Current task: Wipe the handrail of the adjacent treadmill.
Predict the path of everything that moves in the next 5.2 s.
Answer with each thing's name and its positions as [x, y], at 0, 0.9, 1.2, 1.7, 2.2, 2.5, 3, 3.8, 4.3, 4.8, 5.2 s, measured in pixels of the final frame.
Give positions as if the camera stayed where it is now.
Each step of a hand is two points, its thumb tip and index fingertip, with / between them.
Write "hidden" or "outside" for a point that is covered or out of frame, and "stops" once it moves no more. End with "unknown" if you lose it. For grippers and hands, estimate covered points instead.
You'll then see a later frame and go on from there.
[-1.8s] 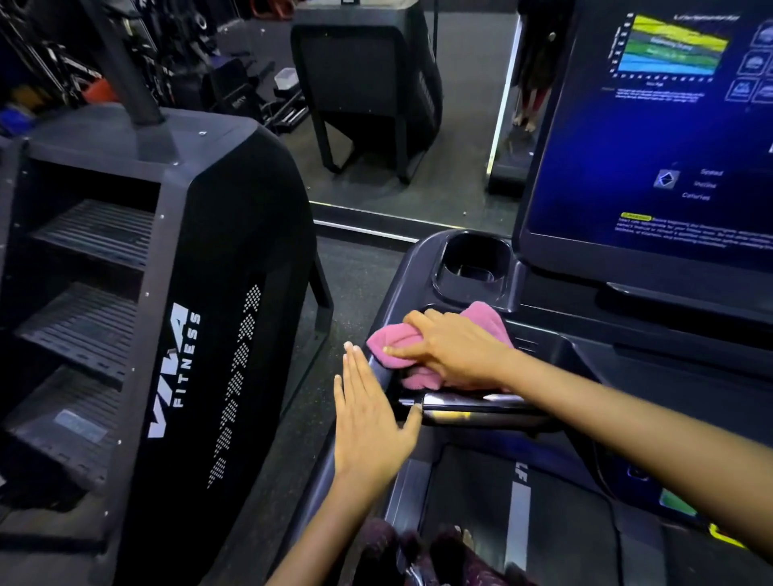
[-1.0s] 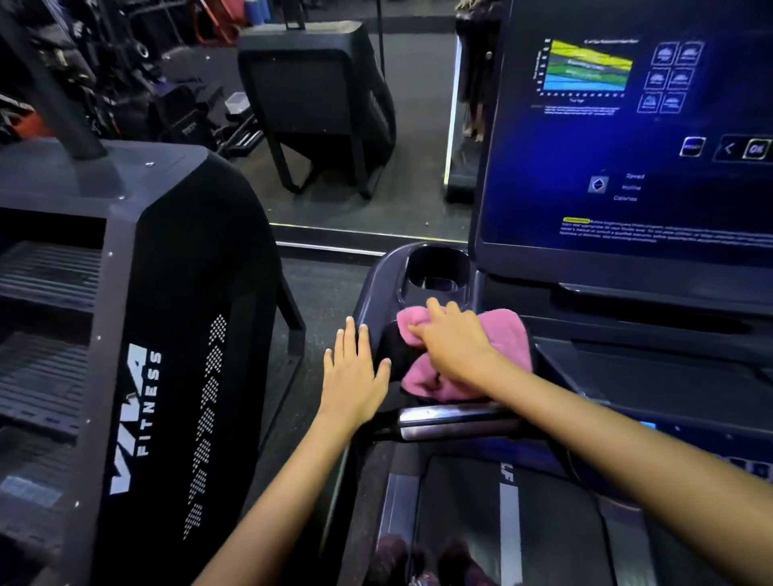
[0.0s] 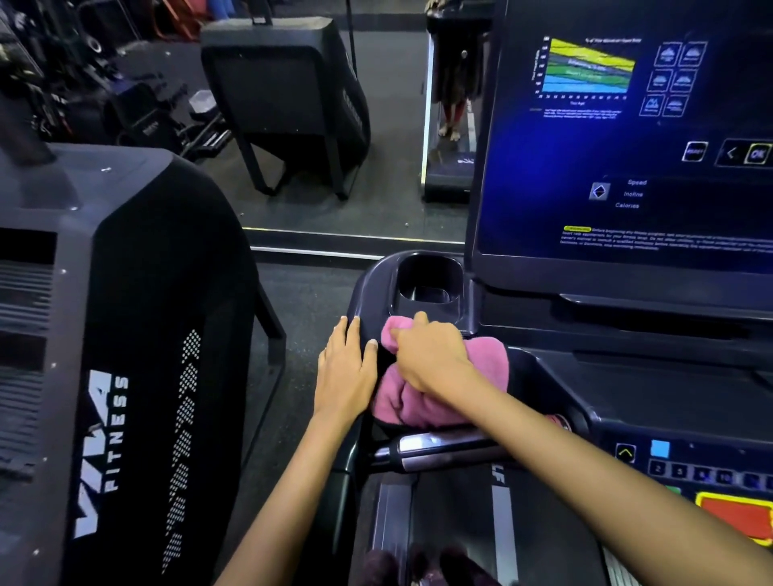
pink cleaning cloth with black trim: [440, 375] [466, 377] [476, 347] [463, 341] [481, 327] [487, 330] [464, 349] [466, 355] [422, 327] [424, 323] [414, 312]
left hand: [369, 339]/[355, 314] [366, 314]/[357, 318] [375, 312]/[366, 301] [373, 310]/[367, 303] [372, 312]/[366, 303] [373, 311]/[367, 305] [375, 311]/[366, 303] [371, 308]/[363, 299] [363, 303]/[351, 296] [373, 297]/[358, 286] [372, 299]/[366, 297]
right hand: [409, 342]/[403, 334] [442, 341]/[433, 330] [429, 326]/[428, 327] [418, 314]/[406, 310] [428, 327]/[434, 307] [425, 317]/[435, 300] [418, 311]/[414, 311] [430, 320]/[418, 311] [403, 283]/[386, 283] [391, 291]/[384, 284] [428, 254]/[442, 246]

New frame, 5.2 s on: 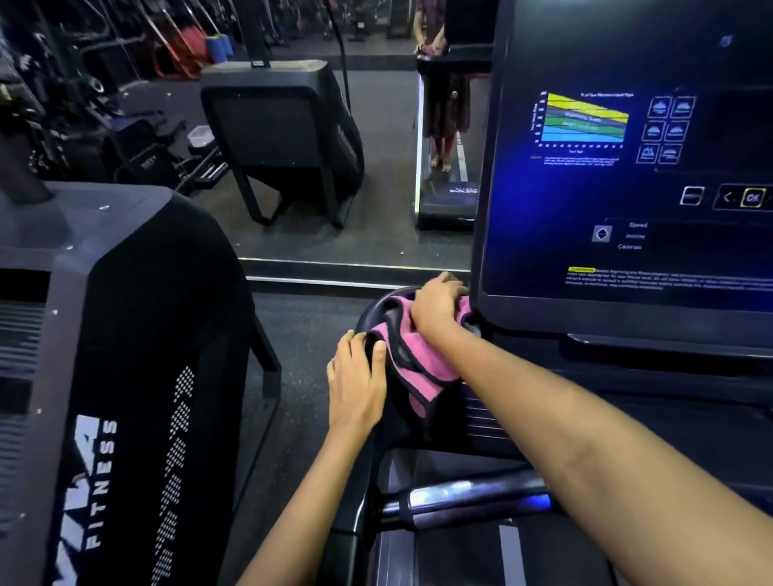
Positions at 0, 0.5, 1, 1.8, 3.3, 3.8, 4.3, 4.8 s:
pink cleaning cloth with black trim: [418, 350] [422, 352] [450, 417] [418, 354] [444, 387] [426, 361] [431, 353] [440, 349]
left hand: [376, 341]/[369, 337] [378, 342]/[369, 338] [356, 338]/[367, 334] [366, 339]/[372, 333] [377, 345]/[374, 331] stops
right hand: [431, 291]/[444, 283] [436, 310]/[449, 309] [447, 347]/[453, 351] [417, 304]/[433, 287] [419, 323]/[421, 318] [415, 330]/[420, 321] [421, 323]/[426, 332] [423, 336]/[425, 319]

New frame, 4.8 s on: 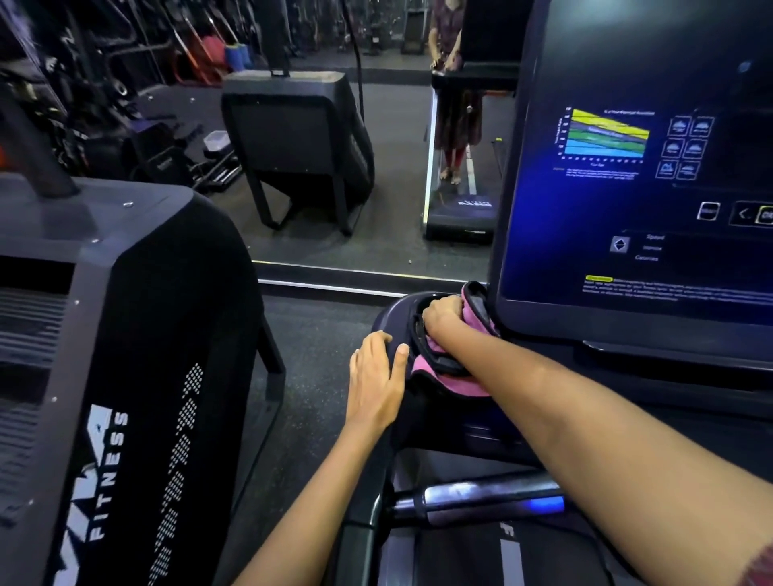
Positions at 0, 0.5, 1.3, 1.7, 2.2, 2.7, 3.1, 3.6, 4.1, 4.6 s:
pink cleaning cloth with black trim: [454, 353] [456, 389] [498, 402] [520, 417] [469, 420] [517, 423] [513, 422] [499, 430] [502, 429] [491, 432]
left hand: [402, 346]/[394, 341] [393, 339]/[391, 342] [416, 353]/[406, 334] [414, 353]/[407, 341] [396, 346]/[399, 343] [397, 343]/[399, 343] [406, 372]/[393, 354] [403, 471]/[370, 405] stops
right hand: [438, 339]/[439, 323] [417, 340]/[428, 338] [444, 356]/[447, 346] [476, 394]/[465, 359] [430, 426]/[419, 383] [480, 408]/[469, 370] [483, 424]/[463, 393] [463, 429]/[446, 422] [462, 425]/[450, 419] [445, 444]/[425, 435]

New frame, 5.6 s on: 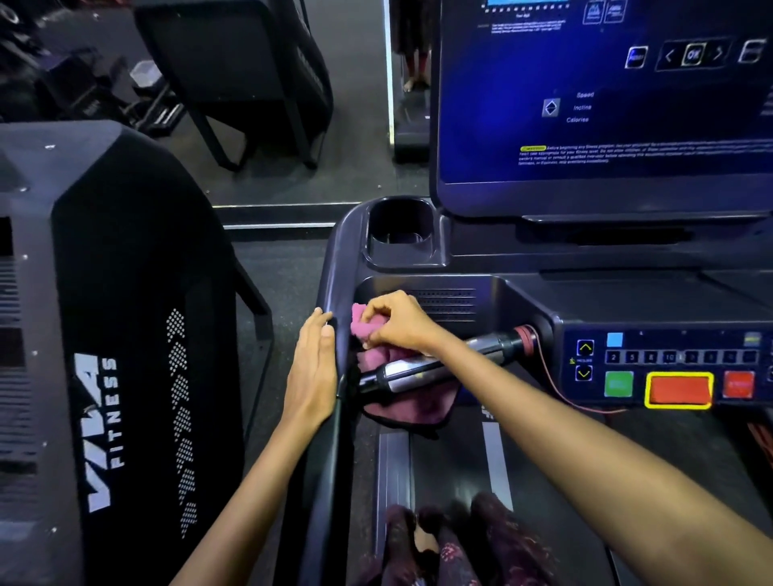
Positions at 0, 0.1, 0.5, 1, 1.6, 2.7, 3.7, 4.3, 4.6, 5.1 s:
pink cleaning cloth with black trim: [401, 370] [401, 380] [401, 362] [424, 421] [430, 439] [454, 453] hidden hidden hidden [480, 391]
left hand: [324, 327]/[331, 310] [326, 327]/[333, 311] [321, 326]/[329, 312] [333, 332]/[328, 338] [329, 334]/[337, 337] [338, 333]/[331, 316] unknown
right hand: [367, 350]/[361, 333] [373, 367]/[365, 349] [406, 356]/[391, 343] [459, 469]/[430, 458] [400, 384]/[396, 359] [499, 391]/[484, 379] unknown

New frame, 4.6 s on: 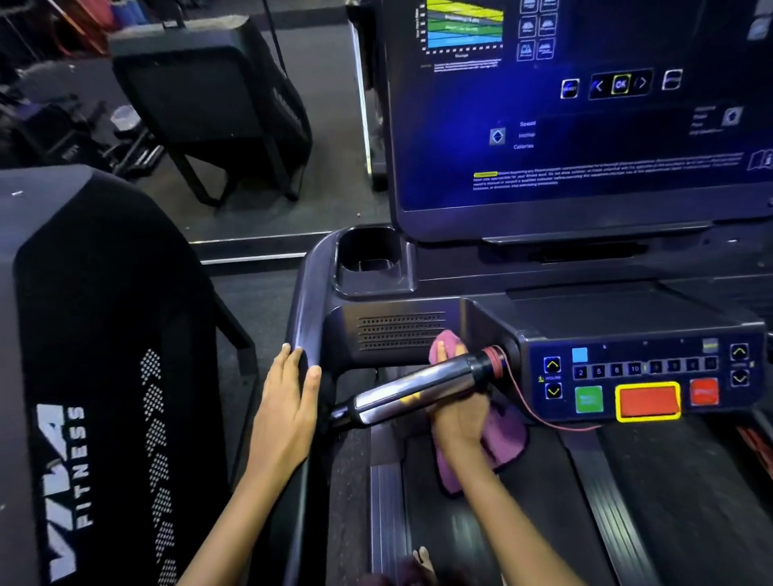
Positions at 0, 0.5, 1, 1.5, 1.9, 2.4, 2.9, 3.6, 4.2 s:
pink cleaning cloth with black trim: hidden [458, 415] [473, 514] [544, 328] [514, 313] [511, 300] [511, 296] [584, 372] outside
left hand: [310, 368]/[295, 345] [316, 370]/[298, 344] [315, 366]/[300, 345] [315, 367]/[300, 346] [321, 367]/[300, 344] [330, 373]/[296, 344] [332, 372]/[296, 344] [555, 327]/[529, 289] outside

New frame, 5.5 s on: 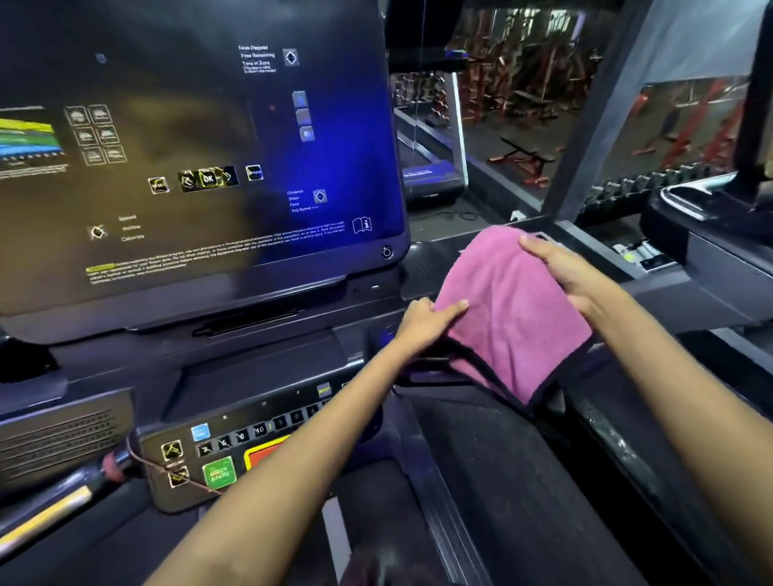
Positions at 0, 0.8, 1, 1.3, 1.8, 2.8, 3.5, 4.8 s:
pink cleaning cloth with black trim: [512, 314] [468, 274] [463, 274] [448, 261] [466, 275] [452, 262] [442, 255] [473, 274]
left hand: [468, 301]/[443, 323] [439, 317]/[417, 293] [436, 325]/[416, 309] [433, 321]/[417, 305] [433, 319]/[423, 311] [426, 332]/[417, 313] [426, 323]/[418, 311] [429, 328]/[422, 313]
right hand: [515, 238]/[501, 243] [443, 300]/[424, 282] [433, 296]/[414, 280] [399, 262]/[393, 258] [441, 291]/[417, 288] [415, 253]/[404, 248] [417, 238]/[405, 240] [443, 253]/[429, 243]

